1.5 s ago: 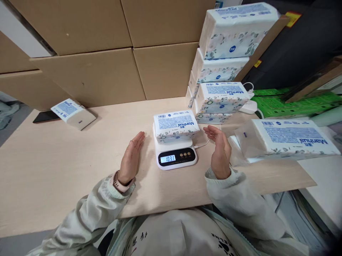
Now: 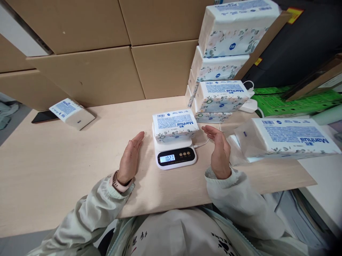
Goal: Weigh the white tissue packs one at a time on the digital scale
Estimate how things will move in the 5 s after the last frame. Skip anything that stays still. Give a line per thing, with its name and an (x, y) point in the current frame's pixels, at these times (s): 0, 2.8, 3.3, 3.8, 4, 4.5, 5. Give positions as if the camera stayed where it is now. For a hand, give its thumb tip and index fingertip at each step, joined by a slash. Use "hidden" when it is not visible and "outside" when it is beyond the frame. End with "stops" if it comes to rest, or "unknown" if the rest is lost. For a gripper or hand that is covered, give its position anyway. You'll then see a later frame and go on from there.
white tissue pack: (72, 114) (83, 109) stops
white tissue pack: (175, 125) (116, 104) (119, 106) stops
white tissue pack: (222, 96) (222, 96) (222, 96) (213, 94) (192, 102) (172, 126) (172, 126)
left hand: (131, 139)/(144, 133) (79, 99)/(73, 101) (107, 69)/(103, 62) unknown
right hand: (219, 133)/(205, 127) (123, 105)/(125, 98) (151, 61)/(149, 51) (231, 84)/(234, 82) (216, 99)/(214, 87) (200, 135)/(200, 119) (214, 137)/(205, 128)

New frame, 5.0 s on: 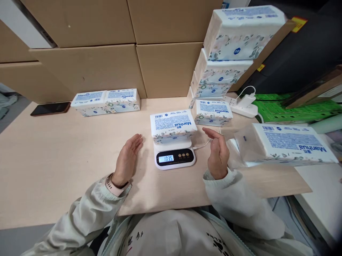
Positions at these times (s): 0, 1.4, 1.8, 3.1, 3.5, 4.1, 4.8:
white tissue pack: (173, 126) (173, 126) (173, 126) (114, 86) stops
white tissue pack: (286, 144) (286, 144) (286, 144) (286, 144) (286, 144) (259, 122) (173, 128)
left hand: (130, 140)/(139, 135) (130, 139)/(139, 136) (130, 139)/(139, 136) (93, 76)/(107, 80) (191, 119)/(195, 100) (247, 143)/(248, 115) (129, 138)/(134, 128)

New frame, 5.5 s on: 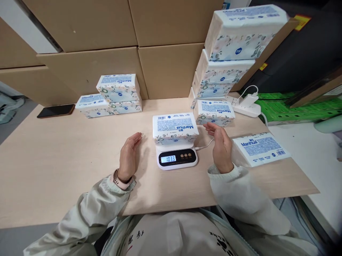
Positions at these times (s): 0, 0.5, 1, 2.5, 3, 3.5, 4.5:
white tissue pack: (175, 129) (175, 129) (175, 129) (66, 95) (77, 92) stops
white tissue pack: (260, 150) (260, 150) (260, 150) (260, 150) (260, 150) (258, 146) (175, 127)
right hand: (217, 129)/(207, 124) (219, 129)/(204, 130) (217, 131)/(202, 133) (67, 102)/(80, 93) unknown

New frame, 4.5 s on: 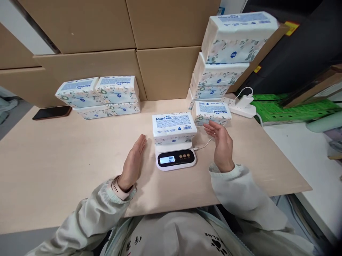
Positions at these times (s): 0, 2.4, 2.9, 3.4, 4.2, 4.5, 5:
white tissue pack: (174, 128) (102, 56) (105, 70) stops
white tissue pack: (212, 113) (212, 113) (212, 113) (212, 113) (170, 127) stops
left hand: (136, 145)/(144, 135) (85, 63)/(84, 55) (105, 70)/(99, 53) (208, 98)/(212, 102) (127, 136)/(138, 134) (129, 141)/(140, 138) (122, 139)/(138, 133)

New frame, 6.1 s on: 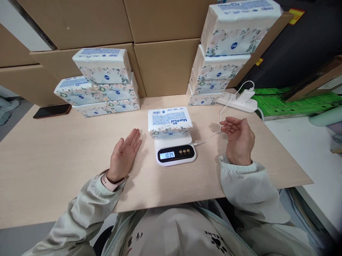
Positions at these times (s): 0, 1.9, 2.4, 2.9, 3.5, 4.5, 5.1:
white tissue pack: (170, 122) hidden (54, 73) stops
white tissue pack: (240, 28) (240, 28) (240, 28) (226, 25) (174, 124) stops
right hand: (246, 117)/(227, 120) (74, 143)/(64, 110) outside (275, 70)/(253, 34) (213, 126)/(204, 116) (233, 126)/(219, 117) (230, 131)/(214, 121)

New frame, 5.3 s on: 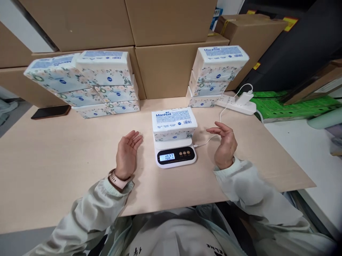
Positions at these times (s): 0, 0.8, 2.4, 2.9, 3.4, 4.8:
white tissue pack: (174, 124) (174, 124) (122, 116) stops
white tissue pack: (220, 63) (220, 63) (220, 63) (220, 63) (187, 108) (173, 125)
left hand: (125, 135)/(136, 133) (118, 134)/(145, 126) (106, 119)/(103, 112) (179, 49)/(198, 64) (153, 113)/(173, 106) (129, 143)/(142, 130)
right hand: (232, 133)/(216, 123) (225, 130)/(204, 121) (142, 120)/(140, 112) (271, 46)/(237, 50) unknown

